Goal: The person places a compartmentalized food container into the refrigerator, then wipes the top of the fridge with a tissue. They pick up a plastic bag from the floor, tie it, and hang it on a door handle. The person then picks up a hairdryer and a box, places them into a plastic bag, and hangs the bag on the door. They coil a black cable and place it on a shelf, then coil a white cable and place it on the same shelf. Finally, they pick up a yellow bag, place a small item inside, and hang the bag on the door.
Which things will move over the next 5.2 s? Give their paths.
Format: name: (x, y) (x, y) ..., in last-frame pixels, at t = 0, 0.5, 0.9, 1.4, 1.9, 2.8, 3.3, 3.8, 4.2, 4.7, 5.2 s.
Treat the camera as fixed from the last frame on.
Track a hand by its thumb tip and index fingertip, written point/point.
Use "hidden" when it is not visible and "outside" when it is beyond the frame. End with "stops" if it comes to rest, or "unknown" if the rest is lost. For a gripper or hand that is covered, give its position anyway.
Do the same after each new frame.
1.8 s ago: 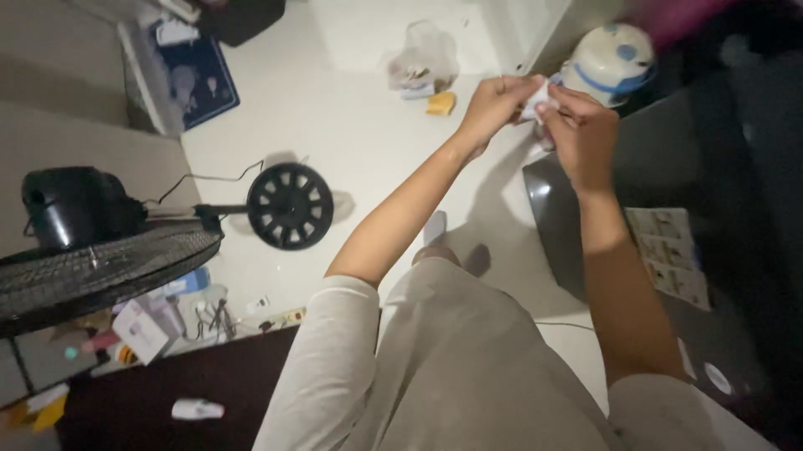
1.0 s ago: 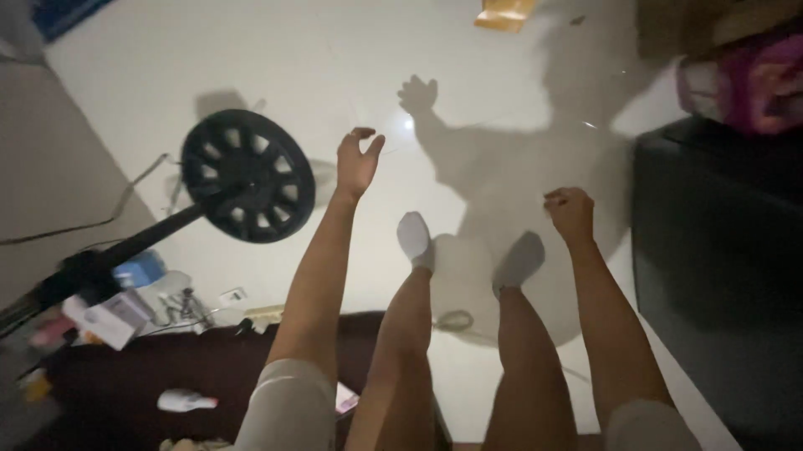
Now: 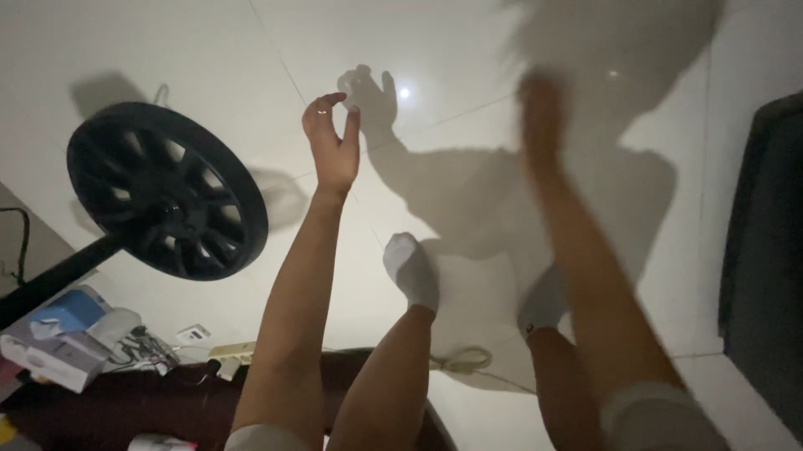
white tissue: hidden hidden hidden hidden hidden (584, 114) (795, 275) hidden hidden hidden hidden
yellow paper wrapper: outside outside outside outside outside (625, 4) hidden hidden hidden hidden hidden
left hand: (358, 112)/(347, 96) (366, 70)/(351, 48) (362, 44)/(349, 22) (364, 21)/outside (316, 33)/(304, 15) outside outside unknown
right hand: (536, 91)/(542, 74) (666, 40)/(679, 26) (559, 124)/(559, 107) outside (475, 107)/(475, 97) (596, 109)/(587, 96) outside unknown

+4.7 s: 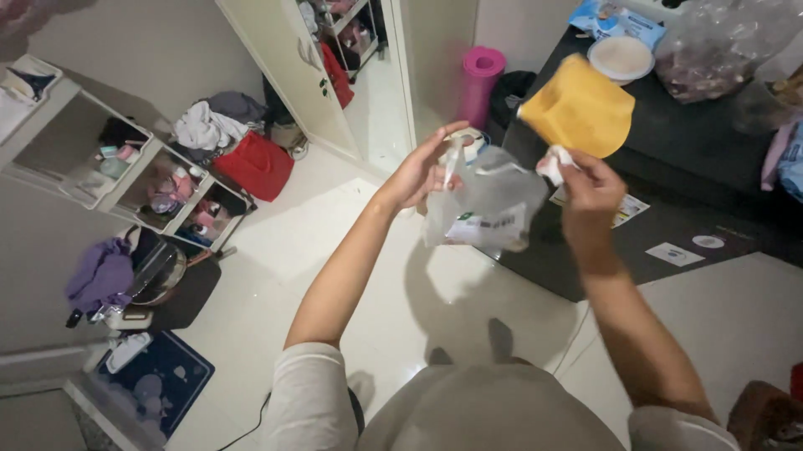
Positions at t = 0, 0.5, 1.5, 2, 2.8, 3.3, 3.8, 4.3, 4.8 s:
yellow paper wrapper: (578, 109) (475, 220) hidden hidden hidden hidden hidden hidden hidden
translucent plastic bag with white label: (483, 200) (476, 236) (567, 226) (544, 231) (444, 247) (346, 255) (398, 304) (412, 316) (464, 318)
clear plastic bag of shallots: (718, 50) (718, 50) (718, 50) (705, 39) (491, 212) (411, 247) (411, 262) (442, 287) (509, 286)
left hand: (441, 130)/(467, 125) (431, 130)/(456, 119) (527, 132)/(541, 129) (523, 151)/(522, 149) (470, 201)/(446, 169) (403, 226)/(398, 215) (378, 231)/(388, 223) (437, 248)/(442, 229) (513, 235)/(520, 239)
right hand: (562, 166)/(558, 155) (501, 244)/(497, 240) (696, 118)/(686, 102) outside/(748, 9) (530, 165)/(528, 166) (439, 210)/(433, 206) (405, 255)/(396, 250) (425, 238)/(419, 231) (528, 234)/(521, 224)

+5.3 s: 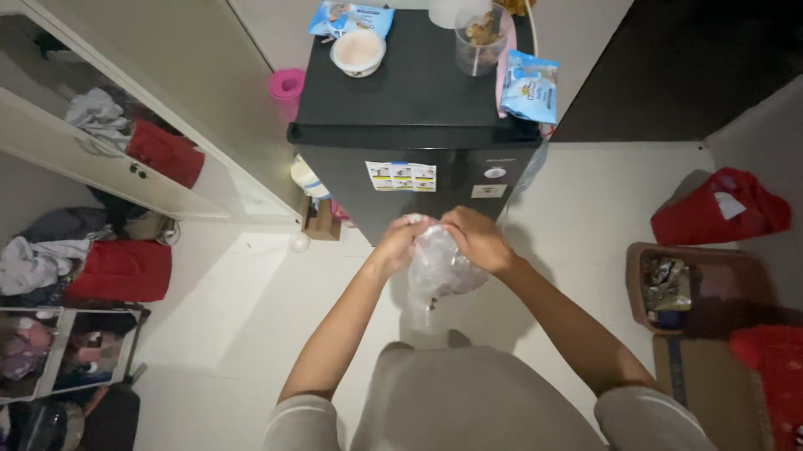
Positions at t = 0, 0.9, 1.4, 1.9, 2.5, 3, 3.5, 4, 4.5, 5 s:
translucent plastic bag with white label: (424, 307) (507, 235) (536, 399) outside outside outside outside outside outside (704, 423)
clear plastic bag of shallots: (448, 263) (535, 307) outside outside outside outside outside outside outside outside
left hand: (426, 220)/(431, 221) (564, 286)/(569, 283) (647, 448)/(653, 448) outside outside outside outside outside outside outside
right hand: (445, 227)/(445, 223) (568, 292)/(579, 285) outside outside outside outside outside outside outside outside

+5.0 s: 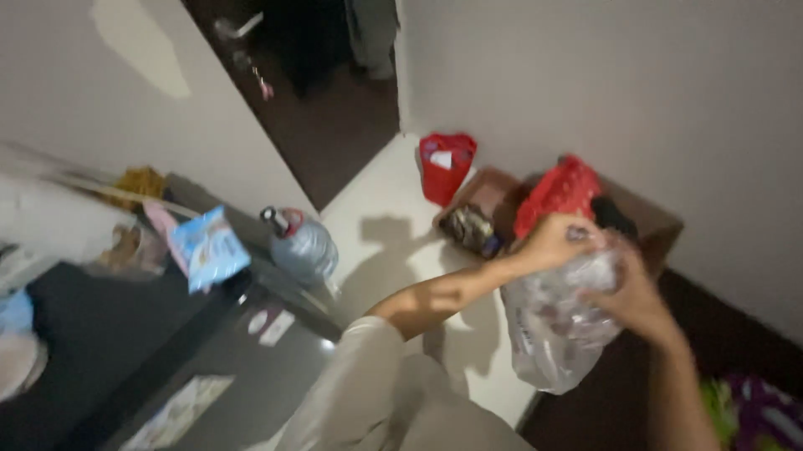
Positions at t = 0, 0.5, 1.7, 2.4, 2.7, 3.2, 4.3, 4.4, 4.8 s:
translucent plastic bag with white label: (546, 345) (469, 150) (299, 97) (311, 74) (311, 74) hidden hidden hidden hidden
clear plastic bag of shallots: (580, 294) (548, 85) hidden hidden hidden hidden hidden hidden hidden
left hand: (603, 245)/(605, 242) (475, 55)/(483, 57) (265, 19)/(261, 13) (226, 48)/(220, 49) (263, 110)/(255, 111) (501, 362)/(499, 360) outside outside outside
right hand: (586, 285)/(605, 245) (553, 98)/(557, 82) (275, 37)/(271, 34) (266, 23)/(258, 21) (265, 52)/(255, 55) (358, 213)/(359, 229) outside outside outside

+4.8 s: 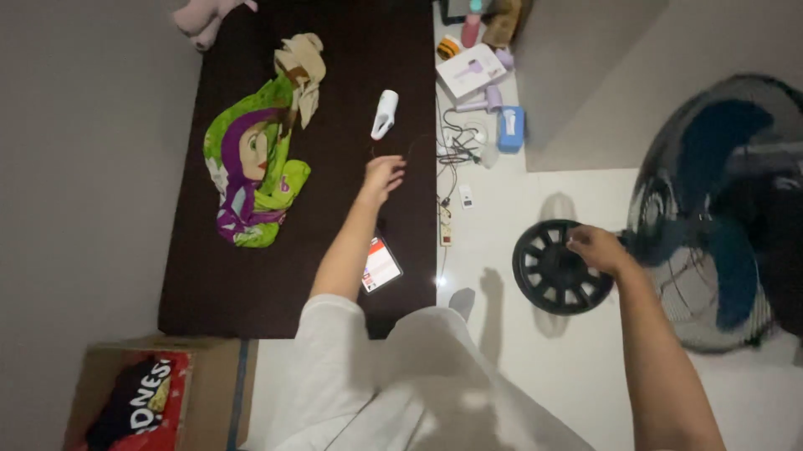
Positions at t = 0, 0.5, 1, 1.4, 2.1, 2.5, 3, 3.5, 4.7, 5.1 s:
bunch of crumpled white tissues: hidden hidden (448, 116) (448, 116) (448, 116) (444, 118) (414, 116) (428, 127) (437, 72) (452, 67)
left hand: (398, 160)/(401, 156) (421, 114)/(425, 111) (387, 127)/(388, 127) (427, 123)/(427, 123) (446, 139)/(445, 142) (440, 127)/(445, 129) (412, 124)/(411, 124) (427, 127)/(428, 134) (428, 72)/(432, 77) (443, 71)/(447, 76)
right hand: (570, 241)/(572, 229) (557, 187)/(557, 189) (526, 133)/(524, 123) (501, 153)/(505, 142) (475, 141)/(478, 138) (442, 122)/(438, 119) (447, 136)/(446, 126) (474, 117)/(475, 115) (496, 77)/(505, 72) (492, 73)/(497, 60)

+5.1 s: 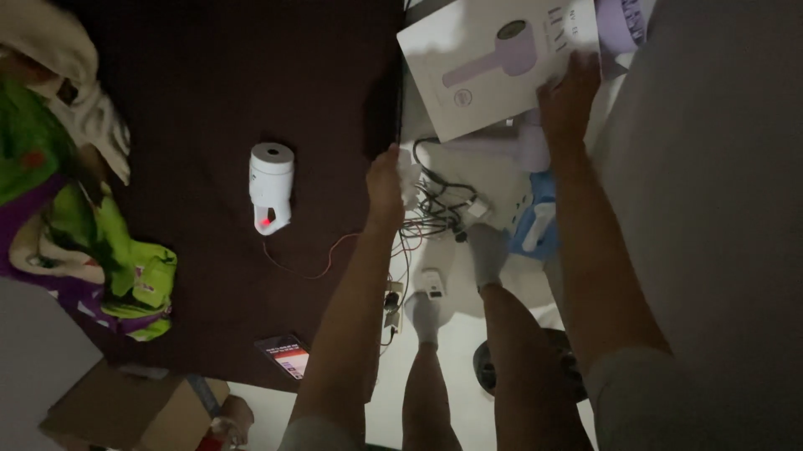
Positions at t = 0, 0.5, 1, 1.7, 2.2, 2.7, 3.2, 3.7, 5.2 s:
bunch of crumpled white tissues: (408, 178) (425, 164) (417, 152) (355, 203) (247, 164) (224, 206) (113, 326) outside outside
brown and yellow paper bag: outside outside outside (563, 8) (261, 170) (232, 156) (105, 320) outside outside
orange and white burger box: hidden hidden outside outside outside outside (401, 81) hidden outside
left hand: (394, 149)/(403, 157) (424, 138)/(418, 138) (395, 132)/(407, 114) (370, 188)/(328, 136) (248, 132)/(248, 125) (187, 151)/(183, 133) (76, 277)/(81, 256) outside outside
right hand: (547, 87)/(576, 53) (538, 86)/(535, 84) (414, 170)/(410, 155) (447, 124)/(452, 107) outside outside (440, 86)/(440, 96) unknown

